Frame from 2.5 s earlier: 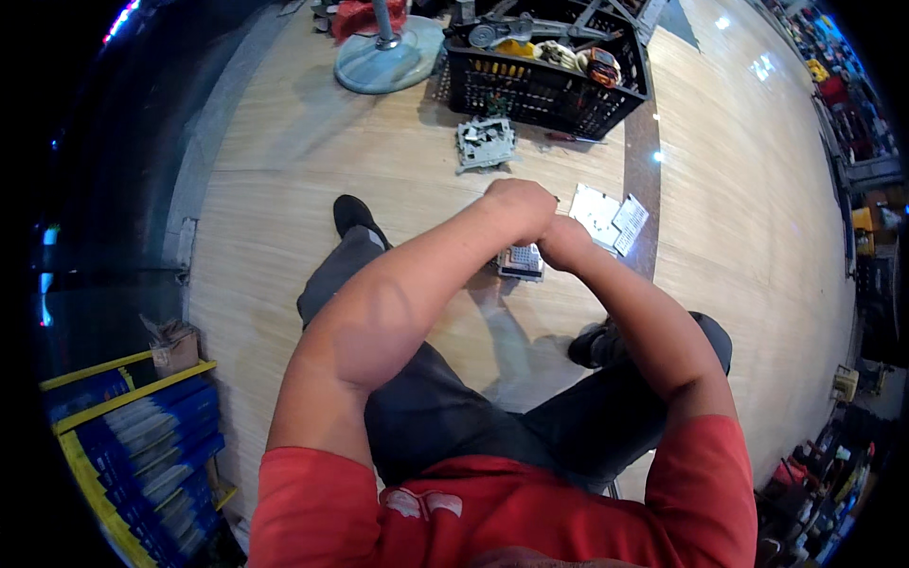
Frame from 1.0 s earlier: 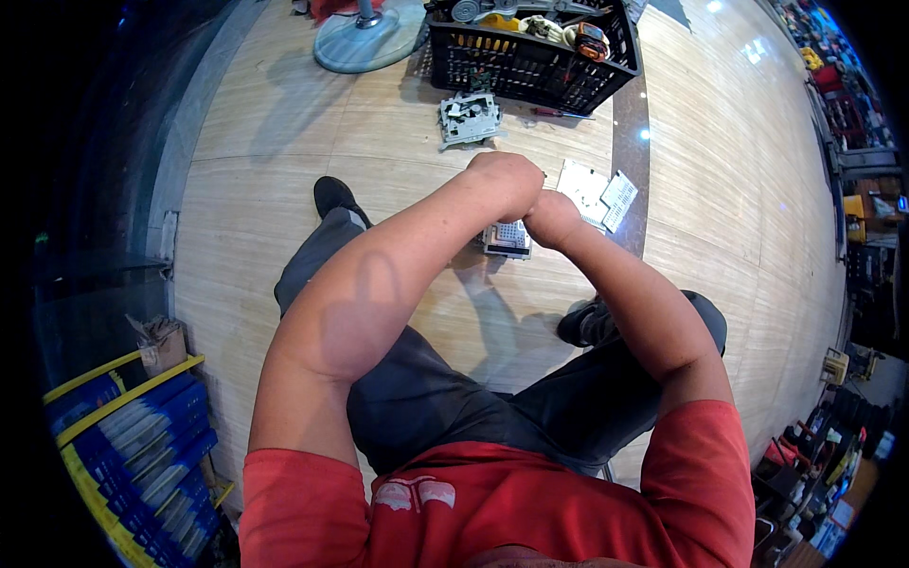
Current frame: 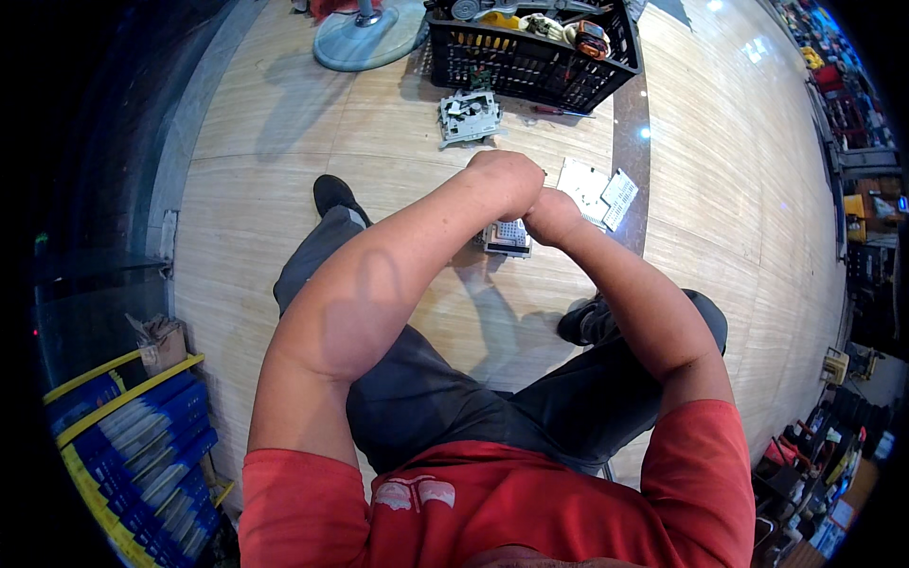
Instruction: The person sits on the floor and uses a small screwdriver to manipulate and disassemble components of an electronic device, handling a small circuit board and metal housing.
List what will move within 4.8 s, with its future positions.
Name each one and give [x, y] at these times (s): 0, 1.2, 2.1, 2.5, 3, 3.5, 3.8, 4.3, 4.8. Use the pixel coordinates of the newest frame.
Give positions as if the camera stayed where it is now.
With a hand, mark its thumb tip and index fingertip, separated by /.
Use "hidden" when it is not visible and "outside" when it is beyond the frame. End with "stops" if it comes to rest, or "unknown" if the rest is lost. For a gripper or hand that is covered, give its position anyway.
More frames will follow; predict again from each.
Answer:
right hand: [525, 211]/[528, 216] [523, 208]/[527, 215] [512, 209]/[515, 213] [521, 207]/[520, 208] [515, 205]/[516, 205] [523, 206]/[526, 208] [516, 202]/[522, 205] [513, 207]/[516, 209] [509, 212]/[510, 209]

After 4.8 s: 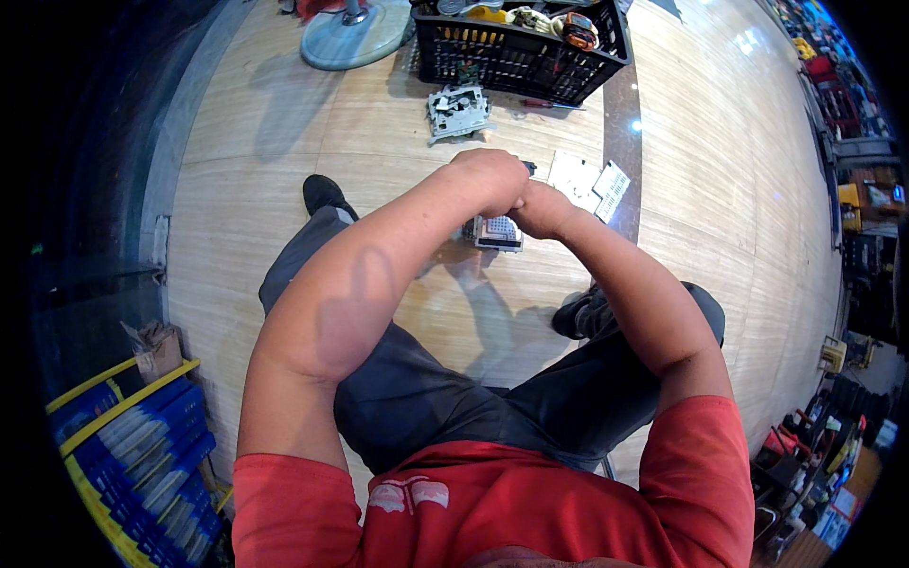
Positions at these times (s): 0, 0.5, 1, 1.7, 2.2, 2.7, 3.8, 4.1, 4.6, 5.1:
right hand: [499, 206]/[500, 203] [504, 208]/[505, 209] [504, 206]/[504, 204] [502, 216]/[509, 212] [507, 218]/[506, 213] [503, 210]/[512, 211] [510, 211]/[513, 214] [499, 212]/[508, 209] [518, 206]/[522, 210] [541, 191]/[543, 191]

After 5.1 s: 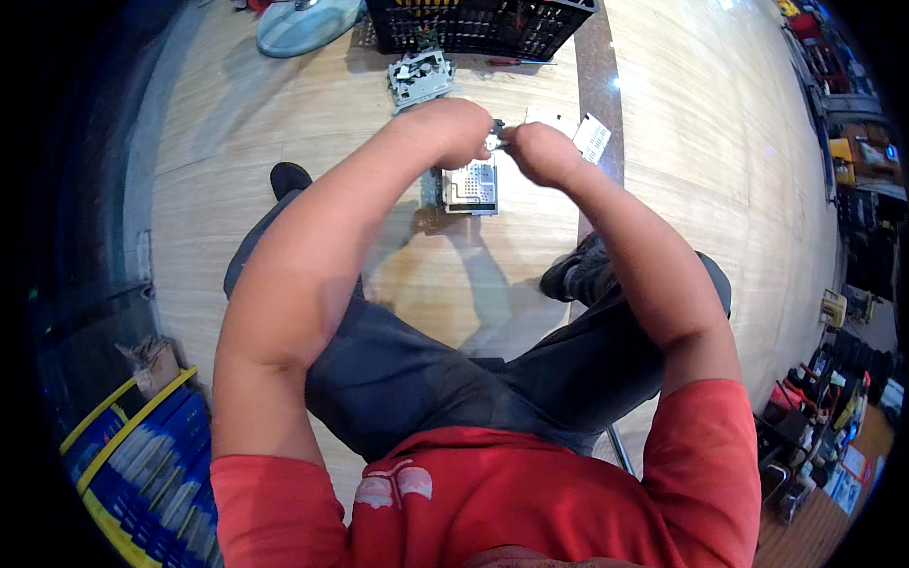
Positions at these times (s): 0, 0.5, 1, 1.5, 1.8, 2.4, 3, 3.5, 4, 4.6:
small screwdriver with a dark and blue handle: [504, 143] [565, 144] [576, 160] [555, 168] [560, 165] [563, 160] [560, 158] [563, 162] [556, 159] [552, 161]
left hand: [478, 161]/[468, 146] [446, 142]/[443, 100] [461, 136]/[451, 110] [440, 173]/[432, 152] [450, 179]/[442, 158] [460, 187]/[452, 169] [455, 191]/[453, 168] stops
right hand: [509, 149]/[512, 148] [564, 141]/[570, 137] [577, 166]/[577, 166] [549, 169]/[550, 171] [557, 164]/[559, 162] [560, 160]/[561, 151] [561, 160]/[559, 154] stops

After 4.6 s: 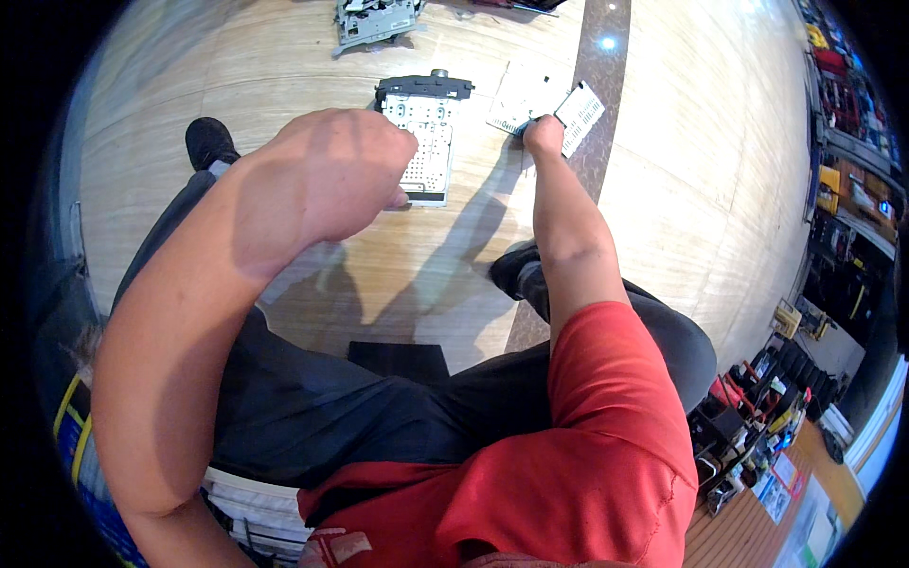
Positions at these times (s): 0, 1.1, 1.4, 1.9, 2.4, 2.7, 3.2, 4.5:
small screwdriver with a dark and blue handle: [527, 126] [590, 166] [547, 189] [521, 177] [516, 161] [620, 97] [684, 105] [598, 95]
tiny metal screw: hidden hidden hidden [441, 58] [461, 90] [447, 52] [452, 82] [429, 78]
left hand: [382, 193]/[383, 158] [482, 100]/[485, 70] [472, 100]/[452, 65] [449, 78]/[425, 48] [433, 83]/[416, 56] [435, 50]/[419, 39] [440, 86]/[426, 72] [417, 85]/[413, 72]
right hand: [533, 124]/[534, 125] [557, 60]/[543, 82] [488, 93]/[487, 115] [454, 57]/[445, 96] [472, 66]/[451, 68] [632, 24]/outside [713, 59]/[724, 32] [594, 101]/[623, 51]

